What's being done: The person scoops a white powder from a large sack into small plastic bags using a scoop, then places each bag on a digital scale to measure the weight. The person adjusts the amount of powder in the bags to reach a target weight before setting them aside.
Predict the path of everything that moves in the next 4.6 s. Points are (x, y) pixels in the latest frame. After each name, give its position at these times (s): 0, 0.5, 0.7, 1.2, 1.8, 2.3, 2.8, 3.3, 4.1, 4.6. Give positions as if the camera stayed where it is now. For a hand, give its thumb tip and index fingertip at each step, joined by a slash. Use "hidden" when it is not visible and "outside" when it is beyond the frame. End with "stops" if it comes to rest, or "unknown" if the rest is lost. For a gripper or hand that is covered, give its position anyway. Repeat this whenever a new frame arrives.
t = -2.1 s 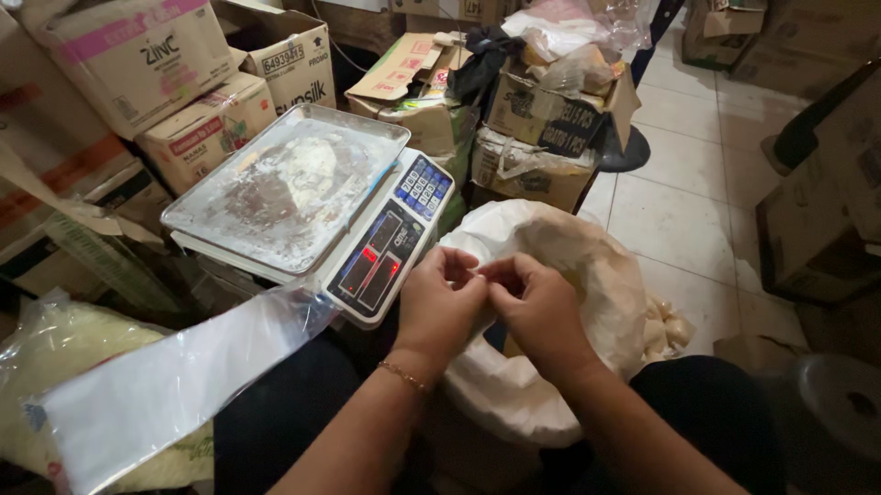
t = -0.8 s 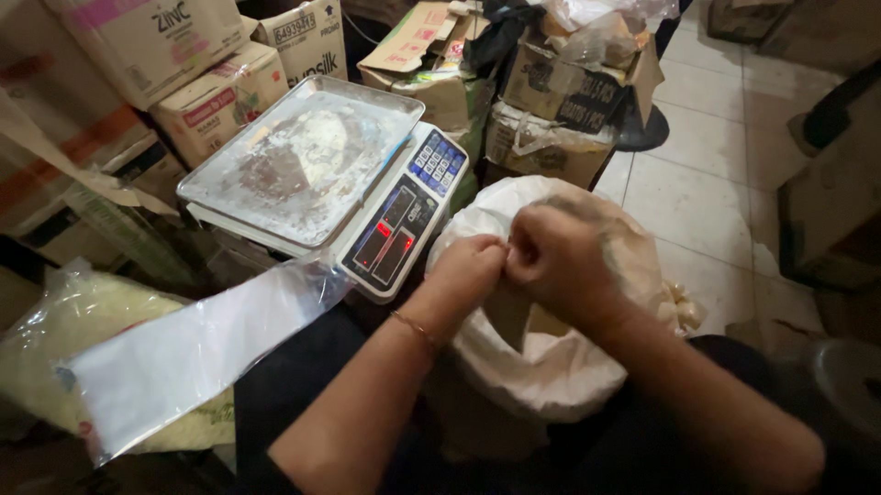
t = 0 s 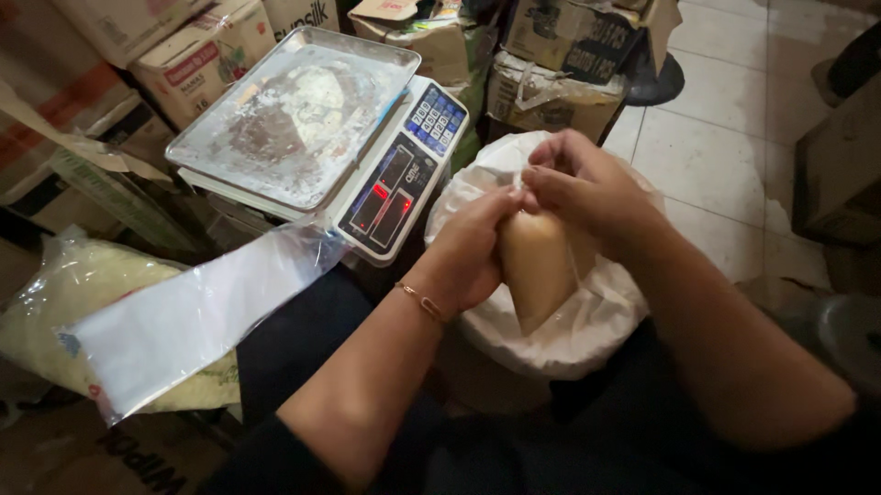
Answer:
knotted plastic bag of powder: (541, 264) (545, 280) (593, 248) (706, 230) hidden hidden hidden hidden hidden hidden
small clear plastic bag for powder: hidden hidden hidden hidden hidden hidden hidden hidden (310, 243) (359, 208)
left hand: (521, 185)/(535, 194) (507, 219)/(516, 216) (523, 246)/(517, 237) (510, 275)/(505, 257) (492, 271)/(486, 259) (456, 270)/(455, 258) (434, 281)/(439, 271) (439, 289)/(437, 280) (432, 282)/(437, 271) (381, 252)/(402, 238)
right hand: (528, 172)/(530, 161) (536, 246)/(516, 250) (613, 204)/(576, 223) (715, 207)/(708, 227) (687, 228)/(685, 224) (490, 194)/(480, 189) (317, 251)/(306, 252) (308, 264)/(304, 251) (330, 225)/(330, 209) (440, 176)/(404, 141)

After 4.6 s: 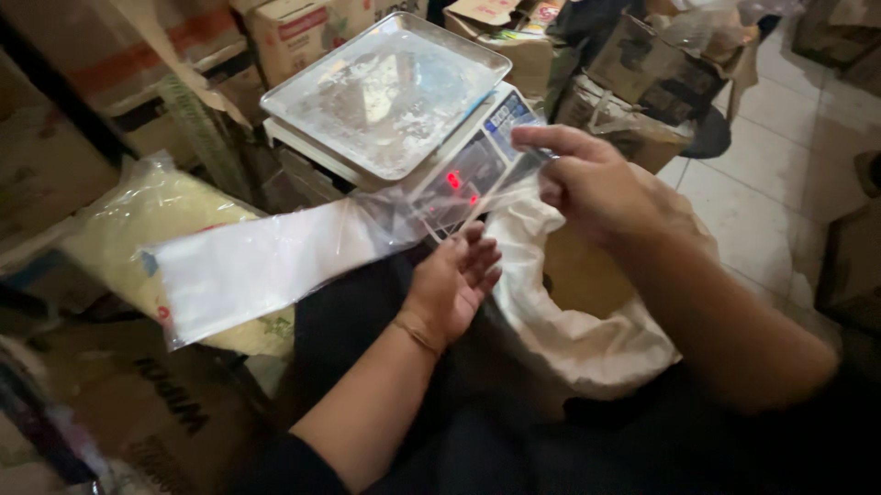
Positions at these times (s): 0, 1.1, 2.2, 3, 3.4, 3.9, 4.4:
small clear plastic bag for powder: (461, 193) (501, 249) (544, 246) (550, 248) (537, 296) (528, 281) (536, 281)
left hand: (459, 240)/(479, 231) (505, 227)/(521, 253) (536, 250)/(544, 232) (525, 230)/(543, 225) (508, 272)/(535, 267) (499, 259)/(528, 251) (513, 265)/(541, 258)
right hand: (548, 178)/(520, 140) (514, 253)/(528, 265) (544, 223)/(537, 235) (622, 219)/(604, 213) (540, 325)/(536, 324) (535, 338)/(530, 335) (561, 256)/(557, 264)

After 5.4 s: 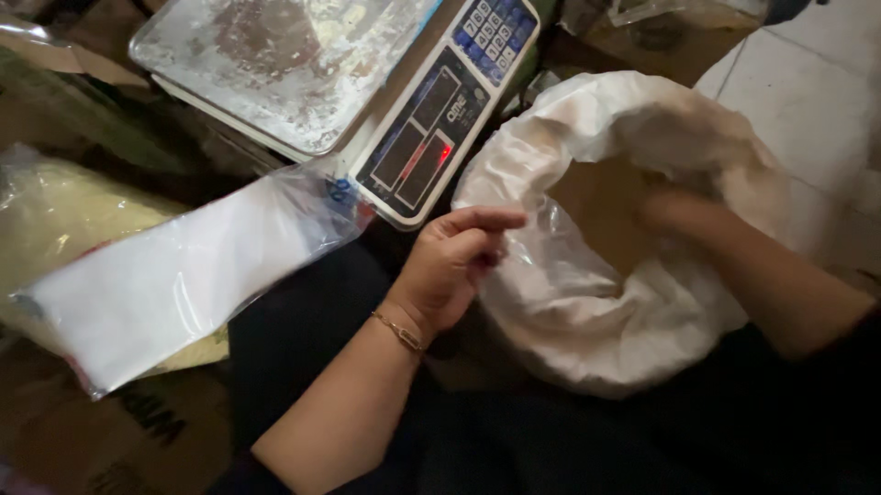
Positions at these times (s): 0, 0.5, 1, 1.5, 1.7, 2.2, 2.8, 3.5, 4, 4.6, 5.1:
small clear plastic bag for powder: (540, 268) (543, 284) (536, 284) (534, 287) (528, 283) (537, 284) (544, 277) (553, 282) (576, 257) (640, 275) (633, 273)
clear plastic scoop: hidden hidden hidden hidden hidden hidden hidden hidden (608, 203) (768, 224) (803, 228)
left hand: (494, 244)/(516, 220) (496, 254)/(519, 241) (494, 251)/(512, 238) (490, 251)/(511, 236) (490, 250)/(510, 234) (497, 246)/(516, 233) (503, 247)/(525, 230) (504, 248)/(525, 231) (536, 215)/(567, 203) (633, 208)/(631, 204) (664, 221)/(660, 210)
right hand: (637, 203)/(632, 203) (642, 191)/(640, 187) (611, 185)/(611, 178) (572, 234)/(569, 226) (566, 241)/(562, 232) (584, 218)/(585, 205) (577, 223)/(578, 208) (554, 235)/(556, 218) (621, 239)/(615, 209) (828, 291)/(848, 206) (847, 265)/outside

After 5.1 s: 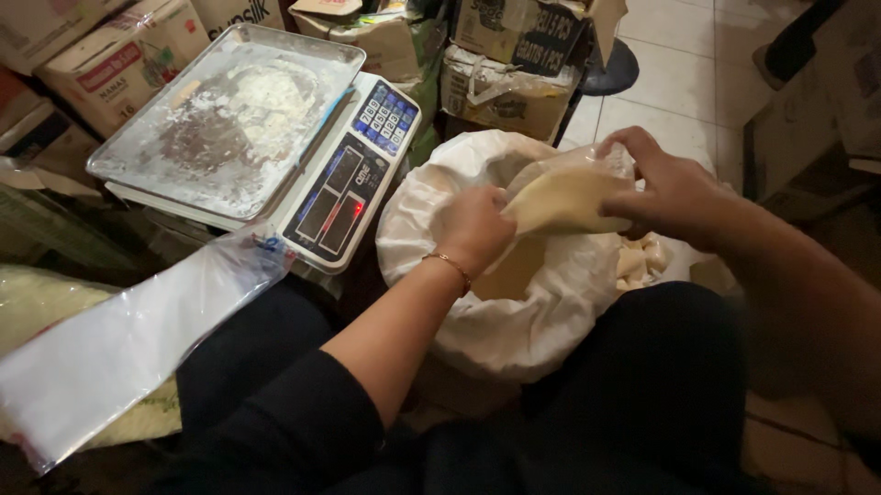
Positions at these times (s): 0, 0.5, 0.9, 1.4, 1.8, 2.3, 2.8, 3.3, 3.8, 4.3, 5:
small clear plastic bag for powder: (501, 258) (493, 256) (487, 252) (489, 239) (489, 247) (501, 226) (524, 241) (554, 282) (553, 288) (546, 282) (459, 184)
clear plastic scoop: (571, 193) (557, 186) (552, 181) (513, 182) hidden hidden hidden hidden hidden hidden hidden
left hand: (506, 215)/(506, 210) (496, 215)/(496, 206) (485, 217)/(489, 209) (477, 216)/(479, 200) (472, 199)/(466, 189) (488, 172)/(491, 176) (526, 191)/(553, 196) (545, 232)/(556, 240) (546, 241)/(558, 246) (551, 283)/(569, 274) (439, 226)/(447, 187)
right hand: (594, 205)/(606, 152) (576, 193)/(587, 136) (580, 190)/(587, 136) (526, 237)/(518, 190) (507, 234)/(510, 229) (529, 208)/(537, 212) (560, 144)/(566, 162) (533, 198)/(533, 206) (534, 207)/(536, 219) (565, 185)/(564, 203) (455, 109)/(474, 130)

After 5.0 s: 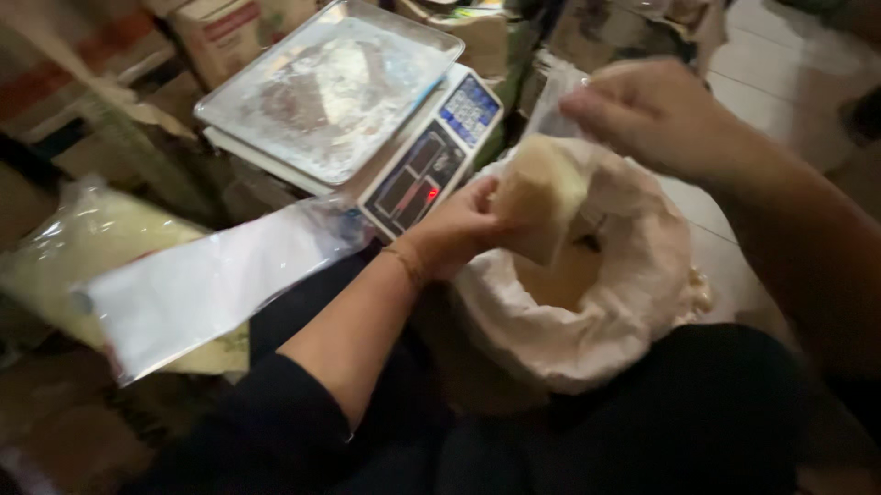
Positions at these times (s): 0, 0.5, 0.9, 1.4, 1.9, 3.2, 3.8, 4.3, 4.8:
small clear plastic bag for powder: (542, 186) (321, 69) (319, 98) (327, 109) stops
blue plastic spoon: hidden (549, 237) (549, 237) (555, 233) (560, 229) (558, 236) (547, 242) (538, 247) (564, 183)
left hand: (526, 222)/(534, 186) (298, 90)/(288, 57) (313, 143)/(279, 89) (291, 139)/(273, 95) (467, 263)/(477, 226) (459, 279)/(468, 250) (465, 291)/(477, 253) stops
right hand: (572, 109)/(580, 134) outside/(365, 1) (365, 36)/(357, 53) (387, 70)/(381, 93) (542, 200)/(546, 218) (585, 247)/(591, 243) (531, 284)/(532, 285) (581, 254)/(577, 263) (628, 201)/(628, 215)

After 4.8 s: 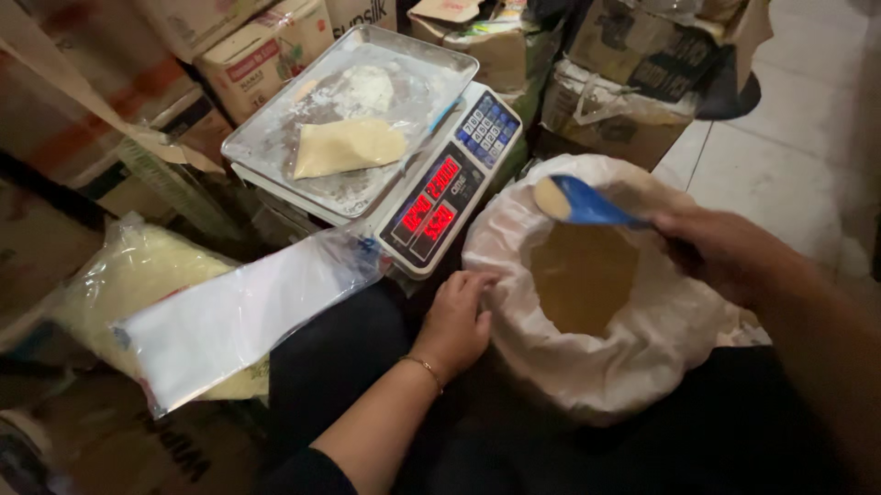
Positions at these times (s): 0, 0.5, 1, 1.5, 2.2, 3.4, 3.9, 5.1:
small clear plastic bag for powder: (350, 146) (350, 146) (350, 146) (350, 146) (350, 146) (350, 146) (350, 146) (363, 78)
blue plastic spoon: (589, 205) (463, 115) (416, 103) (444, 106) (607, 269) (588, 266) (596, 318) hidden
left hand: (486, 315)/(495, 279) (483, 309)/(491, 280) (481, 308)/(490, 272) (481, 309)/(488, 275) (485, 306)/(485, 277) (484, 306)/(484, 278) (483, 304)/(485, 278) (327, 123)/(307, 91)
right hand: (663, 219)/(663, 234) (539, 119)/(526, 130) (484, 83)/(482, 91) (528, 94)/(521, 105) (689, 265)/(677, 278) (658, 275)/(660, 292) (550, 220)/(546, 202) outside

